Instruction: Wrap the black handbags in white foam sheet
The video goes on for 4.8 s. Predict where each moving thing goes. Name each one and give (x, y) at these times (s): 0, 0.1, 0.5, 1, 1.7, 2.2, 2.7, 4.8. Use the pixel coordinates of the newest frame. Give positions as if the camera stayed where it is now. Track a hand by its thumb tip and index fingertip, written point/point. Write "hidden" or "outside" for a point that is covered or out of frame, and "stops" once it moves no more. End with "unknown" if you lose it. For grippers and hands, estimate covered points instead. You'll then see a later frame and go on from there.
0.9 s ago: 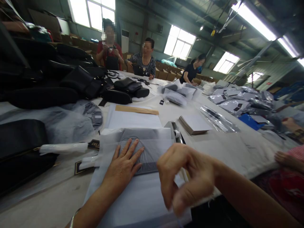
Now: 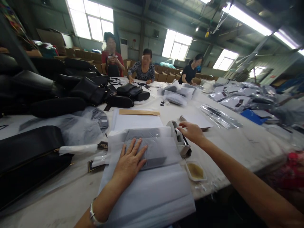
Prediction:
black handbag wrapped in white foam: (145, 148) (145, 148) (144, 150) (144, 149) (144, 151) (141, 152) (136, 150) (145, 144)
left hand: (143, 158)/(147, 147) (143, 158)/(147, 147) (143, 158)/(146, 147) (144, 159)/(146, 147) (144, 159)/(147, 147) (140, 154)/(142, 140) (130, 146)/(127, 132) (135, 173)/(137, 147)
right hand: (178, 128)/(179, 127) (184, 134)/(185, 134) (182, 138)/(182, 141) (191, 153)/(189, 155) (196, 156)/(195, 159) (186, 148)/(179, 147) (134, 145)/(139, 143) (158, 156)/(154, 143)

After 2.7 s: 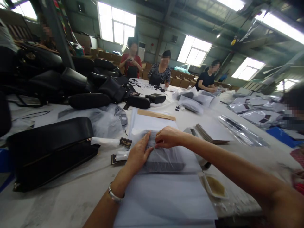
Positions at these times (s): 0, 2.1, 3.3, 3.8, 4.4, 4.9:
black handbag wrapped in white foam: (159, 152) (166, 147) (282, 135) (264, 142) stops
black handbag with tag: hidden (103, 108) (103, 108) (103, 108) (100, 111) (126, 103)
left hand: (151, 146)/(150, 132) (154, 174)/(158, 149) (212, 135)/(217, 117) (179, 147)/(181, 136) (91, 103)/(78, 99) (116, 97)/(113, 92)
right hand: (156, 146)/(160, 146) (177, 162)/(176, 148) (285, 155)/(285, 147) unknown

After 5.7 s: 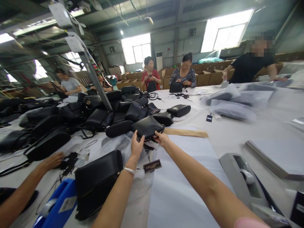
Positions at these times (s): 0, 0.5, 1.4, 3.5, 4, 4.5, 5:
black handbag with tag: (148, 128) (166, 133) (189, 173) (186, 171) (186, 172) (187, 174) (188, 175)
white foam sheet: (183, 184) (183, 184) (184, 208) (187, 147) (187, 147) (187, 147) (184, 149)
left hand: (144, 135)/(137, 130) (156, 155)/(161, 147) (174, 188)/(180, 180) (181, 190)/(193, 181) unknown
right hand: (156, 130)/(155, 131) (180, 145)/(181, 146) (205, 203)/(199, 199) outside unknown

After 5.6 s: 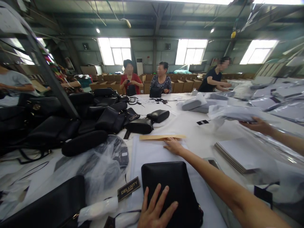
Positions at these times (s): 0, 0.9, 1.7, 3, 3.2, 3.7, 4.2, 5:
black handbag with tag: (171, 193) (172, 198) (173, 200) (176, 206) (175, 202) (174, 205) (173, 209) (172, 200)
white foam sheet: (164, 155) (163, 155) (164, 163) (175, 191) (171, 186) (170, 193) (175, 207) (169, 202)
left hand: (170, 215)/(177, 204) (153, 182)/(156, 169) unknown
right hand: (164, 146)/(163, 142) (170, 148)/(166, 146) (181, 167)/(175, 156) (199, 216)/(190, 209) outside outside (182, 186)/(179, 188) (174, 176)/(174, 175)

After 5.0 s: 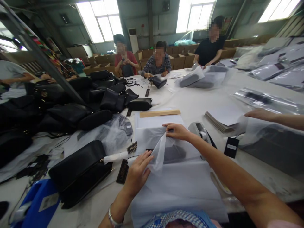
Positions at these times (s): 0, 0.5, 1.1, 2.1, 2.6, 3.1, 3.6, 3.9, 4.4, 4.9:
white foam sheet: (162, 148) (160, 147) (162, 145) (166, 147) (166, 145) (165, 143) (165, 141) (165, 144) stops
left hand: (150, 167)/(154, 157) (138, 146)/(138, 147) (141, 143)/(141, 138) (163, 149)/(165, 139) (160, 148)/(165, 139) unknown
right hand: (166, 135)/(167, 134) (166, 135)/(168, 134) (165, 133)/(168, 133) (211, 145)/(208, 141) (213, 145)/(210, 148) unknown

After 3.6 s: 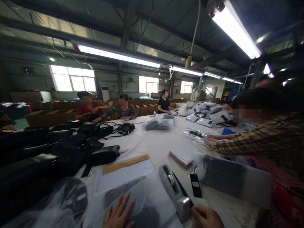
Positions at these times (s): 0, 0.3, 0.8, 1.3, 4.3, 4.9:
black handbag with tag: (133, 204) (132, 209) (133, 213) (133, 212) hidden hidden
white foam sheet: (135, 203) (134, 209) (135, 209) (134, 210) hidden hidden
right hand: (192, 209)/(193, 218) (189, 193)/(184, 193) (146, 184)/(148, 185) (141, 186)/(142, 176) unknown

